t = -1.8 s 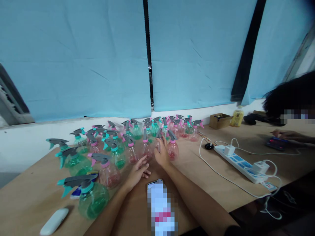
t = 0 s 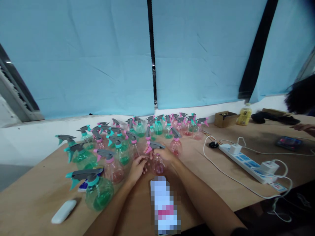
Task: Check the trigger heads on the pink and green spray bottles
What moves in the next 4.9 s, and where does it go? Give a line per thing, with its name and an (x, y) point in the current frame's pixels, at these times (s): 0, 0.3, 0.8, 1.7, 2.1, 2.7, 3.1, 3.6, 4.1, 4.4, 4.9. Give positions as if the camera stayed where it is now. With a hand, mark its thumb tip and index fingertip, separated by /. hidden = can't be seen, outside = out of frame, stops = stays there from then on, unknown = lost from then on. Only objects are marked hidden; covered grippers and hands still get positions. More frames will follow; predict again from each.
pink spray bottle: (158, 161) (158, 161) (158, 161) (159, 157) (161, 144) (161, 141) stops
pink spray bottle: (176, 144) (176, 144) (176, 144) (176, 144) (176, 144) (176, 144) (176, 144) (175, 149) (163, 159) (163, 158) (160, 159)
right hand: (154, 152)/(149, 152) (154, 152)/(150, 153) (155, 153)/(150, 153) (153, 148)/(150, 146) (158, 148)/(163, 134) (159, 146)/(167, 134) (167, 144)/(174, 131) (172, 140)/(176, 133) (158, 151)/(153, 146) (158, 151)/(154, 149) (155, 153)/(150, 152)

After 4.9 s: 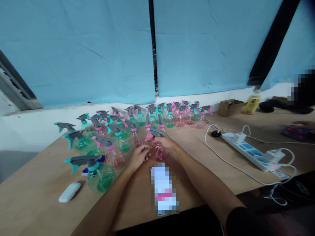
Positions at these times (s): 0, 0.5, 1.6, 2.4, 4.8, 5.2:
pink spray bottle: (159, 147) (159, 147) (159, 148) (178, 133) (175, 130) (175, 130)
green spray bottle: (99, 174) (99, 174) (99, 174) (99, 174) (97, 170) (116, 161)
right hand: (154, 141)/(149, 140) (154, 141)/(150, 141) (153, 141)/(149, 140) (176, 134)/(179, 122) (94, 161)/(92, 146) unknown

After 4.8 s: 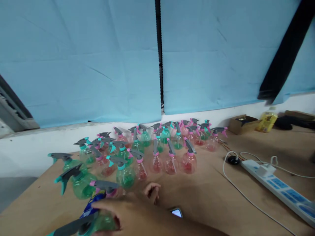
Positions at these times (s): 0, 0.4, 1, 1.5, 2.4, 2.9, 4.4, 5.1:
green spray bottle: (98, 224) (122, 210) (157, 189) (169, 181) (169, 186) (169, 187) (195, 182) (208, 178)
left hand: (157, 186)/(159, 188) (159, 187)/(161, 189) (149, 182)/(152, 181) (153, 185)/(154, 184) (156, 187)/(158, 187) (157, 188)/(158, 187) (156, 188)/(158, 186) (158, 189)/(160, 189)

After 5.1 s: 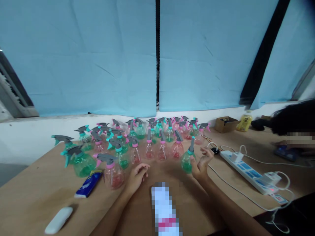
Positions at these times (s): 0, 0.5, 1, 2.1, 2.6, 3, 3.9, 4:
pink spray bottle: (113, 172) (113, 172) (122, 163) (160, 164) stops
right hand: (192, 158)/(200, 149) (125, 156)/(123, 153) (126, 151)/(127, 149) (155, 157)/(152, 158) stops

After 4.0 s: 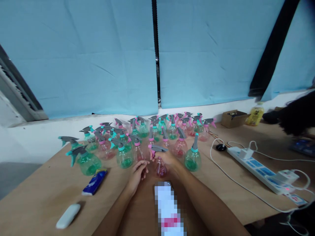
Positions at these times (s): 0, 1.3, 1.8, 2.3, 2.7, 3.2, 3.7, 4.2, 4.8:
pink spray bottle: (161, 163) (121, 174) (113, 180) stops
green spray bottle: (125, 155) (125, 155) (125, 155) (120, 157) (124, 158) (152, 155) (157, 157) (157, 161) (156, 161)
left hand: (147, 163)/(149, 164) (154, 183)/(155, 186) (142, 171)/(143, 172) (135, 162)/(137, 170) (147, 174)/(150, 181) (149, 175)/(153, 184) (146, 164)/(147, 175) (146, 164)/(148, 175) (149, 165)/(150, 174)
right hand: (156, 156)/(153, 157) (116, 167)/(115, 163) (109, 161)/(107, 156) (118, 150)/(115, 149) (125, 151)/(124, 148) (148, 144)/(144, 142) (154, 149)/(159, 142) (151, 153)/(147, 151) (152, 154)/(146, 153)

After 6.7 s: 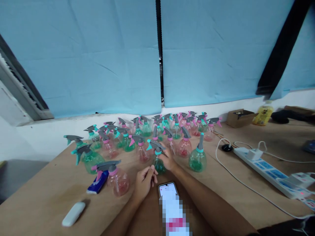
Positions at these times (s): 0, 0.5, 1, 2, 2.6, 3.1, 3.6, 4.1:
green spray bottle: (160, 159) (142, 160) (128, 161) stops
pink spray bottle: (143, 149) (143, 149) (143, 149) (156, 159) (157, 159) (159, 160) stops
left hand: (153, 167)/(156, 176) (155, 170)/(156, 181) (146, 163)/(149, 171) (147, 162)/(149, 168) (148, 163)/(149, 168) stops
right hand: (158, 156)/(154, 149) (149, 163)/(141, 153) (146, 160)/(139, 155) (153, 146)/(155, 146) (153, 152)/(147, 151) (156, 153)/(150, 153) (156, 153)/(152, 154) (157, 153)/(153, 154)

